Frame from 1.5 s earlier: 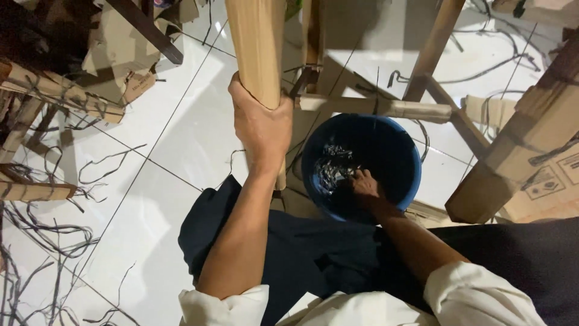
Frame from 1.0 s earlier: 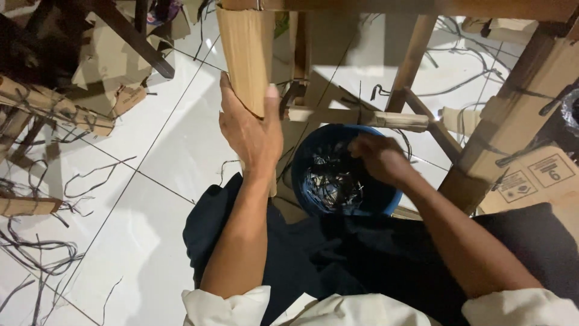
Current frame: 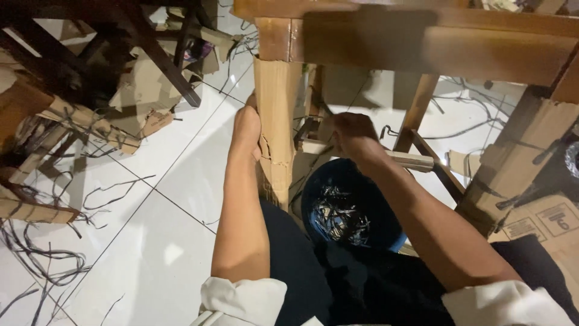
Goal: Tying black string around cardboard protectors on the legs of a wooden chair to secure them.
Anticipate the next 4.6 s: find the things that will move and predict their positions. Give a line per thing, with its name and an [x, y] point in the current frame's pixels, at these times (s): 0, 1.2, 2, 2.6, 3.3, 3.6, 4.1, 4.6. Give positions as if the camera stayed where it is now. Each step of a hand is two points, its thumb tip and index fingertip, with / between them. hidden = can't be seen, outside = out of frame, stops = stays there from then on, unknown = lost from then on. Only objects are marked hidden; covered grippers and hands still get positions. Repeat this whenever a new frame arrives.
black string: [329, 121] [226, 92] [253, 87] [276, 91] [263, 101] [275, 104] [264, 94] [272, 104]
left hand: [257, 94]/[276, 102] [232, 92]/[242, 96] [257, 91]/[263, 94] [268, 107]/[273, 94] [270, 98]/[281, 113] [273, 97]/[273, 95] [254, 93]/[246, 73] [265, 117]/[263, 99]
right hand: [334, 121]/[326, 128] [319, 108]/[316, 110] [270, 110]/[268, 119] [271, 110]/[273, 114] [286, 102]/[282, 98] [295, 103]/[295, 107] [276, 114]/[269, 103] [291, 108]/[284, 109]

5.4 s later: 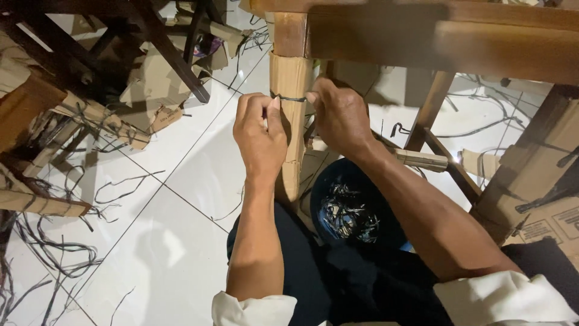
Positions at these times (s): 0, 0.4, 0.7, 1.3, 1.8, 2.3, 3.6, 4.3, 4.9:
black string: [292, 99] [306, 101] [299, 96] [301, 99] [309, 97] [310, 95] [305, 99] [275, 99] [301, 102]
left hand: [272, 99]/[275, 109] [294, 101]/[296, 111] [281, 87]/[290, 100] [284, 82]/[292, 97] [300, 95]/[299, 95] [309, 105]/[310, 96] [287, 91]/[291, 95] [251, 90]/[258, 93] [268, 92]/[274, 93]
right hand: [310, 94]/[318, 103] [323, 110]/[324, 118] [320, 81]/[313, 96] [316, 91]/[309, 101] [330, 82]/[321, 103] [318, 90]/[316, 106] [324, 101]/[316, 118] [284, 102]/[278, 109] [319, 108]/[314, 112]

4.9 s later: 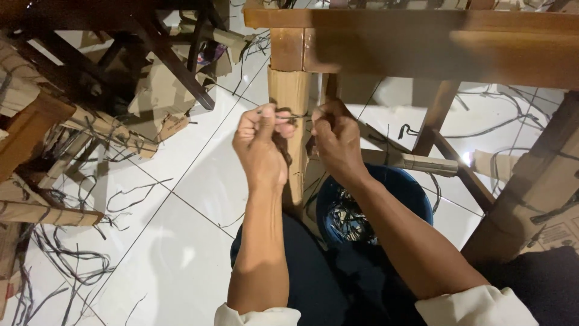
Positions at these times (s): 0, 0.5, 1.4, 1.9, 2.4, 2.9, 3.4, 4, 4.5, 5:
black string: [299, 117] [307, 117] [307, 117] [308, 114] [308, 109] [305, 116] [300, 119] stops
left hand: [266, 108]/[272, 108] [287, 104]/[291, 105] [293, 112]/[289, 91] [303, 120]/[308, 109] [303, 116]/[310, 110] [297, 116]/[303, 109] [285, 117]/[282, 105] [289, 116]/[277, 111] [285, 120]/[283, 120] [284, 119]/[280, 116]
right hand: [319, 122]/[314, 126] [312, 116]/[307, 120] [318, 112]/[309, 120] [312, 116]/[310, 117] [316, 114]/[313, 110] [310, 120]/[313, 117] [305, 121]/[302, 118] [306, 124]/[309, 118] [306, 118]/[306, 119] [312, 118]/[306, 122]

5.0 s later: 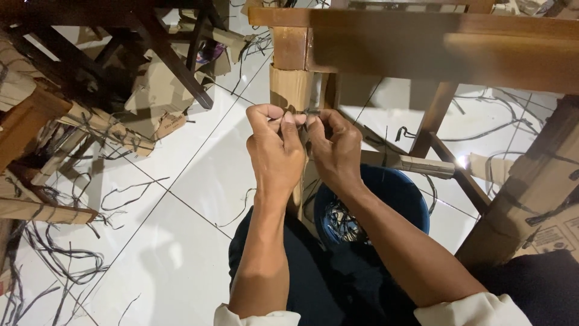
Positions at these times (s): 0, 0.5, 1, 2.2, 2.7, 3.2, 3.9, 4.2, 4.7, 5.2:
left hand: [287, 117]/[283, 114] [288, 117]/[287, 117] [288, 124]/[284, 123] [299, 123]/[298, 120] [297, 123]/[295, 125] [293, 126]/[293, 128] [291, 125]/[291, 122] stops
right hand: [315, 117]/[308, 121] [311, 118]/[307, 119] [307, 114]/[306, 119] stops

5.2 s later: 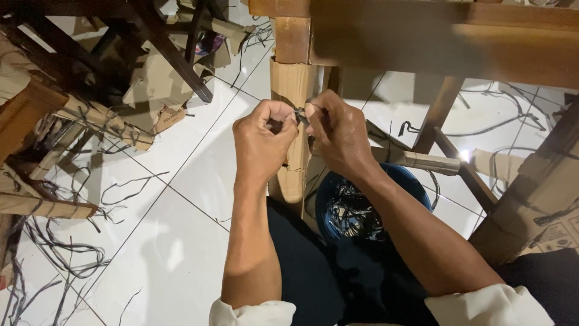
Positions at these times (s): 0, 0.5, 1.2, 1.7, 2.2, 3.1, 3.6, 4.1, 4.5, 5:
left hand: [289, 120]/[291, 118] [291, 121]/[290, 120] [290, 124]/[290, 124] [286, 122]/[287, 123] [295, 129]/[254, 117] [319, 175]/[276, 152] [311, 176]/[286, 164] [311, 172]/[286, 165] [310, 170]/[285, 164] [316, 173]/[282, 161]
right hand: [310, 111]/[310, 115] [310, 111]/[312, 115] [323, 106]/[321, 108] [318, 104]/[313, 114] [323, 167]/[318, 150] [293, 234]/[305, 204] [297, 230]/[304, 204] [371, 201]/[367, 198] [357, 224]/[356, 211] [369, 187]/[363, 189]

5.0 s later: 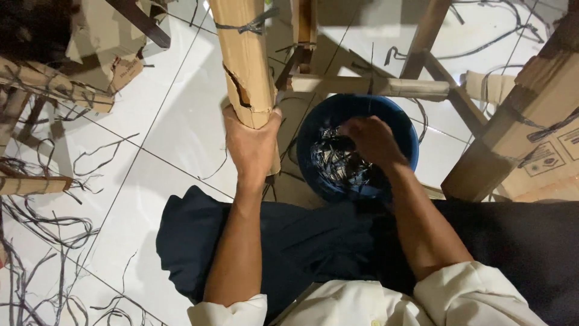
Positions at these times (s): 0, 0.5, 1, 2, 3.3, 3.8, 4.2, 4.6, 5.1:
black string: hidden [367, 71] [305, 96] [212, 73] [239, 86] [256, 90] [262, 90] [256, 79] [255, 73]
left hand: [279, 110]/[239, 101] [259, 103]/[201, 100] [209, 104]/[219, 104] [200, 74]/[219, 80] [256, 94]/[267, 99] [249, 90]/[256, 83] [250, 102]/[263, 86] [258, 92]/[255, 78] [247, 85]/[246, 80]
right hand: [348, 124]/[342, 128] [382, 104]/[379, 110] [320, 114]/[307, 112] [286, 71]/[278, 70] [243, 97]/[247, 90] [272, 88]/[273, 87] [269, 93]/[272, 93] [263, 93]/[263, 94] [271, 81]/[257, 58]

